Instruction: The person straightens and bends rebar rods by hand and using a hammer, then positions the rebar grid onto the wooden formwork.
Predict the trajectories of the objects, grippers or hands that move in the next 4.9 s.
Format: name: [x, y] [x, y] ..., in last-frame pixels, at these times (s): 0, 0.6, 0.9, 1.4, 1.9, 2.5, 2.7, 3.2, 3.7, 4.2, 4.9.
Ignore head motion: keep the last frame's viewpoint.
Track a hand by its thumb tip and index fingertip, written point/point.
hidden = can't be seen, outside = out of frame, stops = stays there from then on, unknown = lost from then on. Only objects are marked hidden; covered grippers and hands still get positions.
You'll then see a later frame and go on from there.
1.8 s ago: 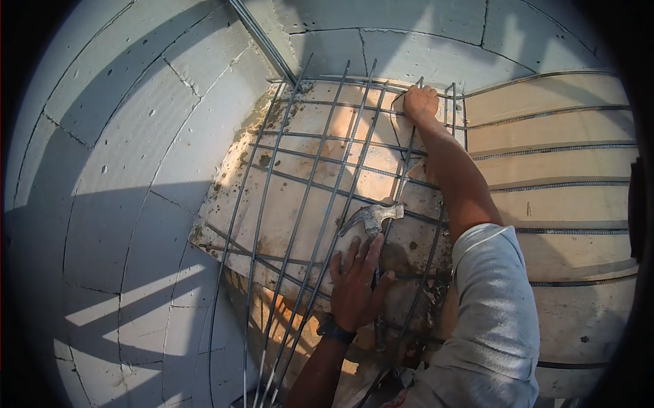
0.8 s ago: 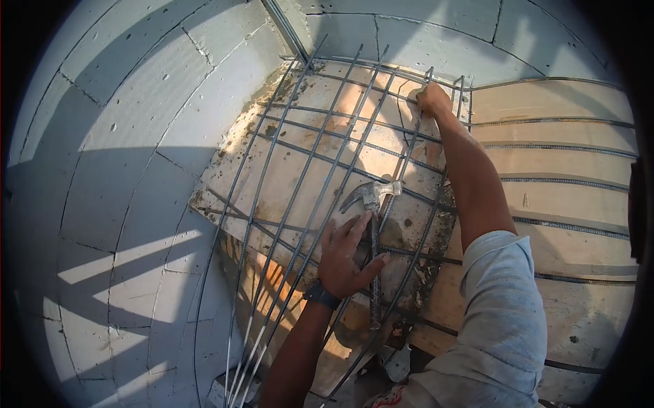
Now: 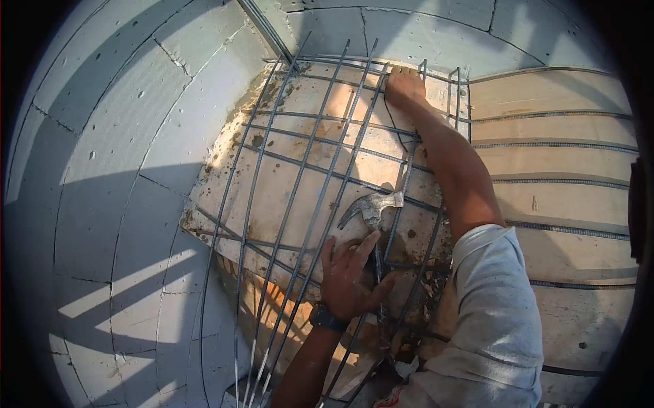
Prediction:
claw hammer: [378, 248] [378, 248] [378, 248] [378, 248] [382, 242] [407, 361] [404, 395] outside outside outside outside
long steel rebar rod: [311, 272] [311, 272] [311, 272] [311, 272] [311, 272] [311, 272] [311, 272] [311, 272] [311, 272] outside outside
left hand: [394, 274]/[375, 234] [393, 274]/[378, 236] [394, 275]/[378, 238] [387, 278]/[369, 248] [296, 391]/[287, 379] outside outside outside outside outside outside
right hand: [393, 81]/[396, 76] [421, 60]/[422, 56] [421, 76]/[434, 71] [375, 100]/[388, 99] [371, 360]/[391, 344] outside outside outside outside outside outside

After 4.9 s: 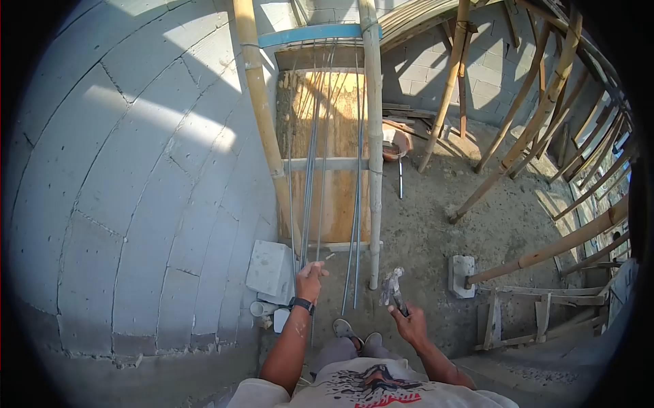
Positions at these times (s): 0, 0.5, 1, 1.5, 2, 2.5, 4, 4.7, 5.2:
claw hammer: [396, 297] [359, 342] [348, 338] [359, 345] [351, 344] [357, 341] [350, 356] [318, 359] [318, 376]
long steel rebar rod: [324, 184] [317, 201] [323, 190] [316, 195] [318, 196] [322, 194] [331, 208] [338, 231] [339, 230]
left hand: [318, 264]/[322, 265] [314, 259]/[321, 259] [323, 255]/[332, 256] [314, 247]/[323, 248] [316, 247]/[325, 247] [322, 245]/[331, 246] [336, 242]/[346, 239] stops
right hand: [392, 309]/[401, 317] [350, 349]/[359, 354] [336, 338]/[340, 346] [345, 346]/[347, 353] [336, 344]/[337, 351] [341, 342]/[343, 348] [332, 363]/[328, 367] [314, 375]/[305, 363] [313, 399]/[305, 381]

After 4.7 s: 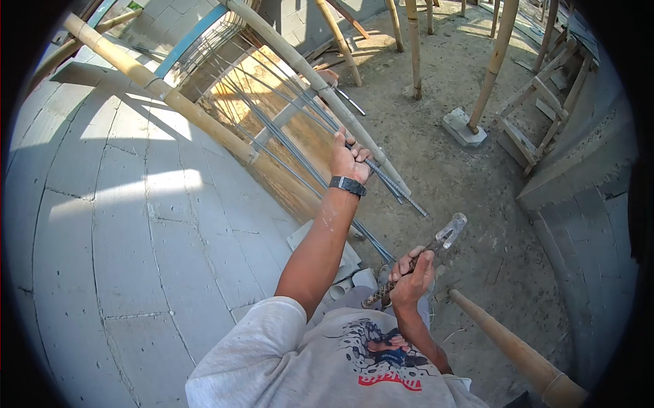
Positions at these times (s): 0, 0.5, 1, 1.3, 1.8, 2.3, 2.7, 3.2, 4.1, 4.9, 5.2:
claw hammer: [421, 257] [438, 276] [430, 285] [391, 254] [392, 253] [440, 283] [388, 244] [398, 279] [449, 315] [385, 260] [366, 237]
long steel rebar rod: [332, 128] [332, 127] [320, 134] [316, 132] [310, 128] [307, 129] [310, 126] [300, 117] [290, 114] [281, 113] [274, 109]
left hand: [336, 133]/[344, 128] [335, 137]/[345, 131] [329, 135]/[337, 130] [324, 132]/[334, 129] [315, 127]/[325, 124] [316, 132]/[325, 129] [307, 121]/[314, 119] [302, 112]/[307, 111] [292, 110]/[295, 107] [284, 102]/[290, 96] [273, 96]/[278, 91]
right hand: [433, 254]/[414, 256] [455, 280]/[432, 273] [444, 286]/[423, 278] [399, 258]/[382, 260] [393, 261]/[380, 258] [446, 291]/[428, 276] [383, 258]/[379, 249] [382, 283]/[383, 262] [433, 331]/[420, 292] [369, 274]/[371, 259] [371, 271]/[370, 250]

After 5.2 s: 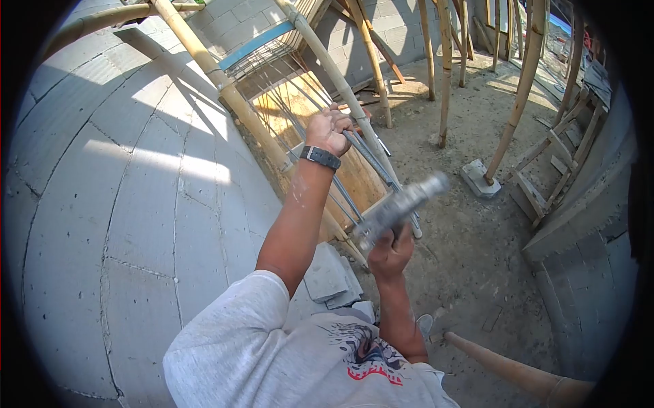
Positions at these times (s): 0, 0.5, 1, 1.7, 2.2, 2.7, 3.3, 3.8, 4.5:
claw hammer: [394, 219] [382, 202] [373, 214] [433, 319] [381, 205] [378, 221] [445, 296] [424, 296] [387, 252]
left hand: [328, 107]/[334, 103] [317, 105]/[320, 100] [324, 104]/[330, 99] [322, 106]/[328, 101] [325, 114]/[326, 112] [327, 109]/[325, 108] [326, 108]/[331, 104] [326, 105]/[330, 102] [321, 114]/[326, 112]
right hand: [397, 244]/[394, 235] [378, 231]/[378, 230] [360, 228]/[373, 227] [422, 325]/[422, 293] [383, 239]/[384, 228] [369, 231]/[378, 233] [422, 291]/[408, 264] [402, 288]/[409, 264] [367, 244]/[370, 233]

